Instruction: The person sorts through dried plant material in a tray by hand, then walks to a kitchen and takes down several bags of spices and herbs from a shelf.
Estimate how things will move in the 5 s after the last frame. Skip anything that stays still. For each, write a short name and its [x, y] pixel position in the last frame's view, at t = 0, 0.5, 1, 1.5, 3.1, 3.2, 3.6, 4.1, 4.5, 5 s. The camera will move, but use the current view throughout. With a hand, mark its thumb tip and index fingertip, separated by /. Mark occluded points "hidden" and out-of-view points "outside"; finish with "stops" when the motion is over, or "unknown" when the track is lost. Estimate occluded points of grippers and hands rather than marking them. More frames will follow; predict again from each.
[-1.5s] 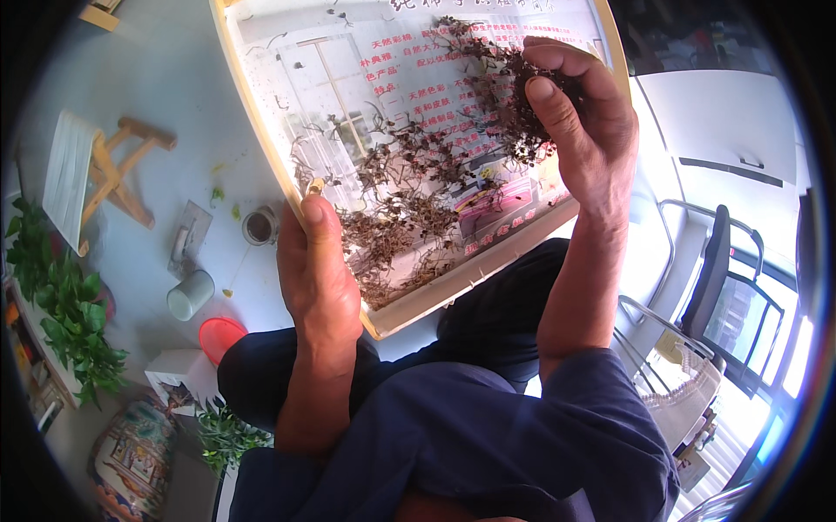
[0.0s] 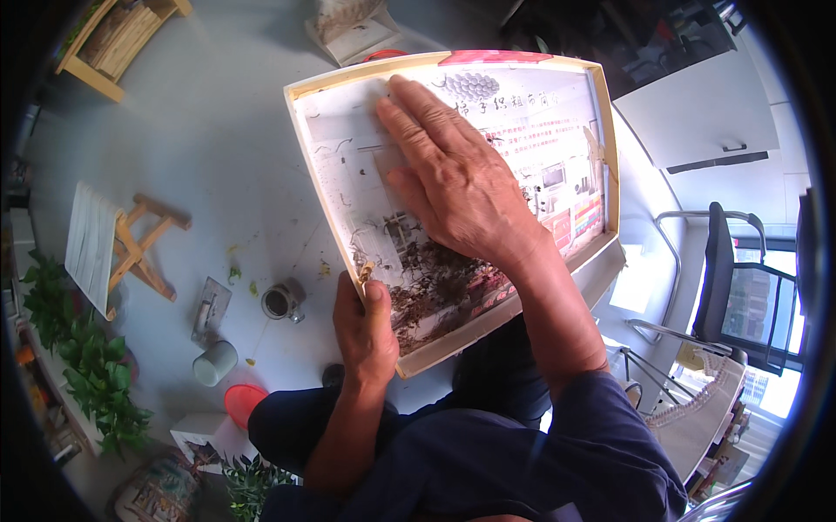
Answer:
printed cardboard tray: [457, 196] [465, 189] [430, 174] [418, 138] [379, 173] [376, 175] [367, 192] [388, 193] [408, 209] [386, 205]
clump of dried brown plant material: [438, 287] [441, 285] [454, 257] [447, 251] [398, 272] [396, 273] [378, 279] [477, 273] [471, 344] [484, 306]
left hand: [371, 283]/[380, 262] [383, 282]/[387, 271] [340, 272]/[356, 255] [317, 282]/[321, 226] [289, 272]/[318, 227] [288, 272]/[320, 226] [292, 272]/[326, 220] [294, 297]/[310, 260] [248, 328]/[285, 280] [273, 318]/[293, 279]
right hand: [403, 164]/[397, 108] [378, 176]/[357, 133] [510, 143]/[514, 120] [523, 155]/[527, 132] [417, 295]/[421, 195] [414, 305]/[409, 203] [409, 311]/[367, 243] [466, 273]/[449, 218] [528, 274]/[535, 213] [541, 247]/[562, 177]

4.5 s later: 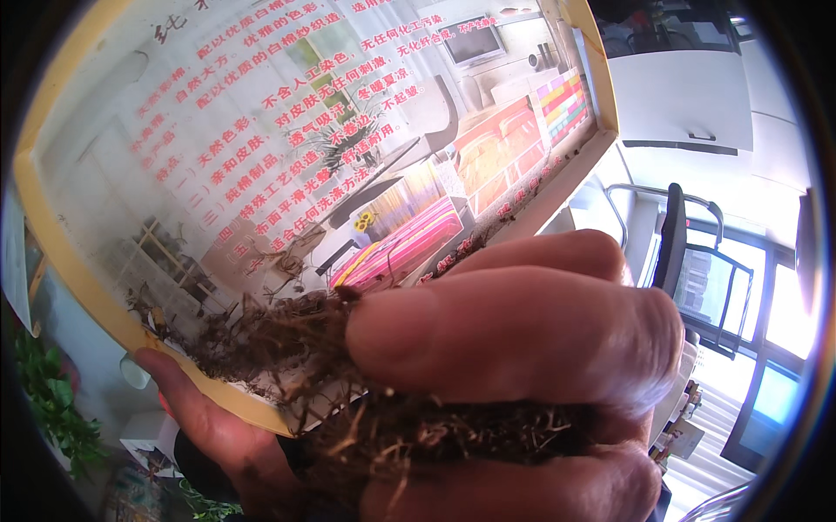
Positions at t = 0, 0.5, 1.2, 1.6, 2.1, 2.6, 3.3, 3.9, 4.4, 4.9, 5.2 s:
printed cardboard tray: [320, 170] [291, 165] [294, 203] [278, 201] [290, 200] [302, 198] [294, 198] [300, 140] [316, 113] [329, 133] [328, 156]
clump of dried brown plant material: [418, 424] [437, 354] [313, 300] [286, 283] [351, 155] [328, 178] [312, 236] [344, 135] [271, 345] [278, 358] [277, 361]
left hand: [127, 362]/[168, 280] [160, 334]/[180, 274] [165, 295]/[203, 228] [153, 284]/[198, 225] unknown
right hand: [508, 288]/[546, 196] [544, 255]/[607, 136] [371, 127]/[411, 8] [344, 297]/[321, 228] [403, 134]/[415, 117] [299, 320]/[255, 287] [350, 260]/[319, 219] [410, 111]/[479, 18] [291, 387]/[236, 274] [255, 278]/[209, 190] [271, 326]/[225, 271]

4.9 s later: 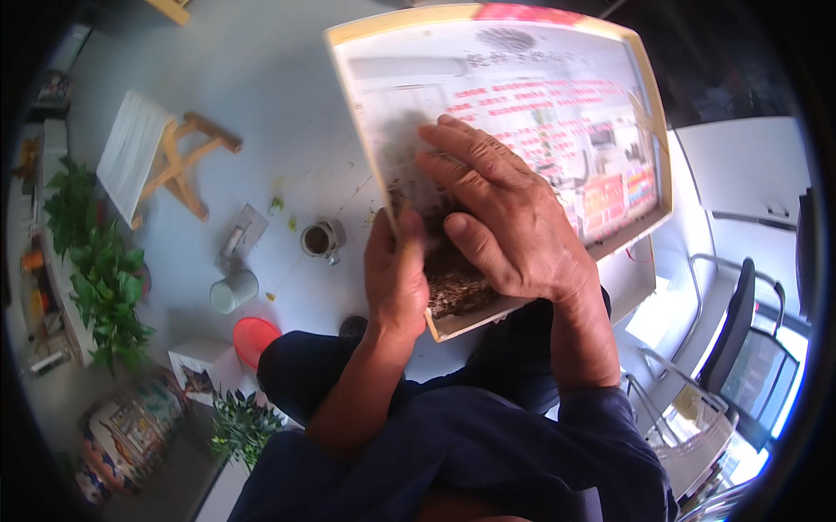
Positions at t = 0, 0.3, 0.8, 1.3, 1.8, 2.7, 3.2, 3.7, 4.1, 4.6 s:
printed cardboard tray: [512, 154] [532, 164] [510, 151] [497, 161] [487, 155] [470, 147] [478, 146] [508, 169] [494, 210] [584, 268]
clump of dried brown plant material: [451, 281] [469, 281] [462, 287] [437, 261] [442, 234] [443, 239] [445, 244] [456, 264] [419, 260] [534, 259]
left hand: [404, 212]/[422, 194] [420, 203]/[440, 194] [379, 224]/[415, 201] [370, 219]/[403, 183] unknown
right hand: [459, 222]/[437, 161] [452, 259]/[426, 217] [446, 326]/[427, 266] [435, 301]/[419, 268] [442, 286]/[431, 258] [566, 182]/[568, 164] [597, 189]/[602, 172] [653, 192]/[652, 203] [608, 253]/[595, 262] [611, 352]/[600, 349]

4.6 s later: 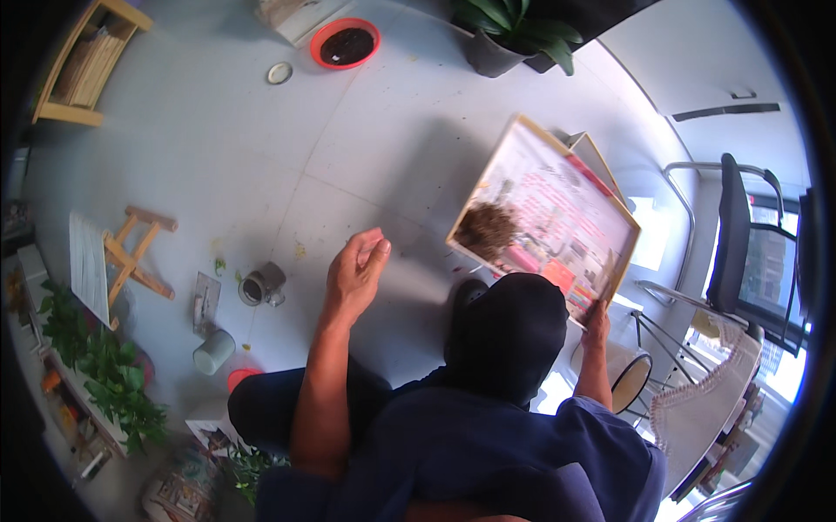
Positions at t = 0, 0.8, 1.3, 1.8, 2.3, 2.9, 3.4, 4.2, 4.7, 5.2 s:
clump of dried brown plant material: [486, 230] [503, 216] [503, 216] [503, 216] [503, 216] [503, 216] [503, 216] hidden hidden hidden
left hand: [384, 243]/[378, 234] [407, 321]/[389, 275] [407, 312]/[355, 243] [402, 324]/[405, 270] [454, 408]/[417, 339] [479, 490]/[474, 475] [264, 508]/[269, 498] [95, 435]/[110, 426] [82, 372]/[95, 368] [26, 273]/[33, 270]
right hand: [604, 298]/[591, 299] [628, 244]/[624, 246] [402, 250]/[346, 268] [378, 373]/[355, 328] [425, 433]/[402, 397] [479, 501]/[479, 494] [621, 365]/[619, 366] outside outside outside

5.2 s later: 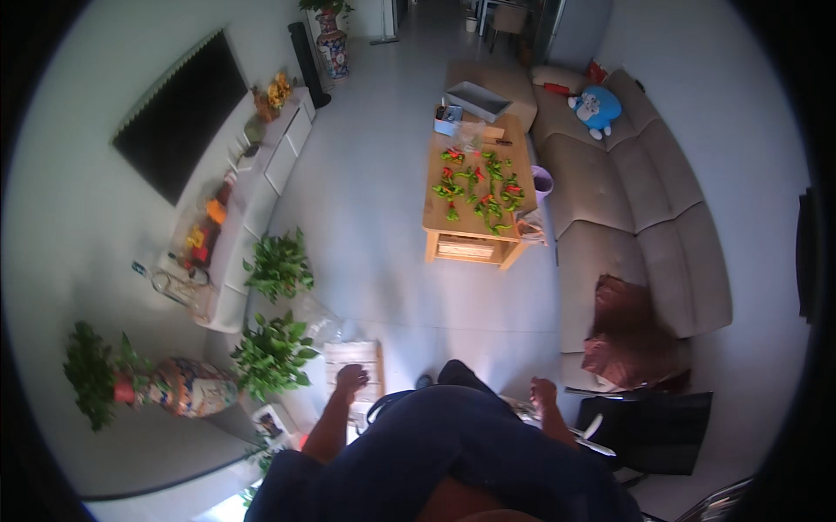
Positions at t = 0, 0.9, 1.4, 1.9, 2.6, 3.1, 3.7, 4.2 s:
left hand: [358, 366]/[360, 366] [319, 273]/[323, 276] [292, 160]/[293, 162] [317, 158]/[317, 160] [353, 60]/[353, 63] [374, 55]/[375, 59] [395, 30]/[396, 32] [400, 29]/[401, 29]
right hand: [533, 379]/[532, 383] [452, 180]/[453, 183] [444, 191]/[445, 195] [420, 105]/[423, 109] [442, 106]/[440, 107] [465, 57]/[464, 58] [467, 62]/[466, 62] [465, 39]/[464, 38]

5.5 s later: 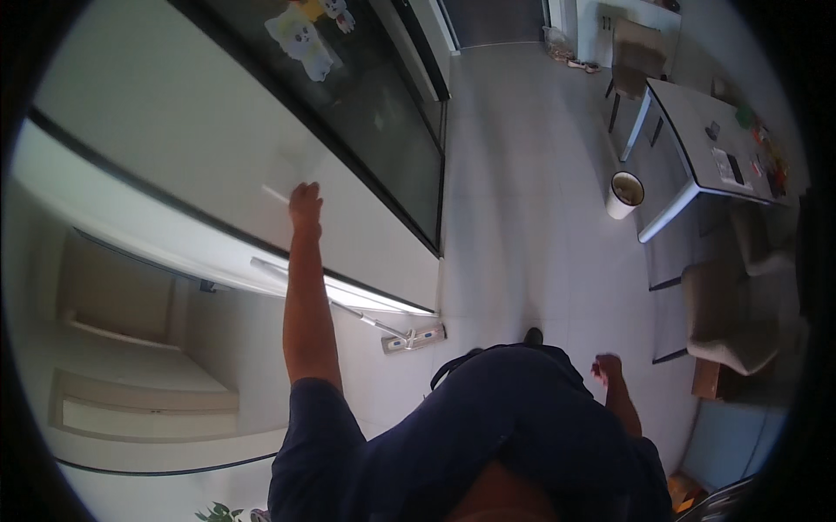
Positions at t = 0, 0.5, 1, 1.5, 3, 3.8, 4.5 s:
left hand: [297, 197]/[294, 190] [315, 195]/[318, 196] [408, 66]/[410, 66] [413, 74]/[413, 77] [362, 69]/[364, 72] [311, 76]/[313, 79] [300, 91]/[298, 98]
right hand: [587, 355]/[588, 358] [602, 293]/[602, 298] [594, 230]/[594, 233] [587, 126]/[587, 126] [419, 50]/[422, 51] [385, 62]/[386, 63] [371, 49]/[374, 50]

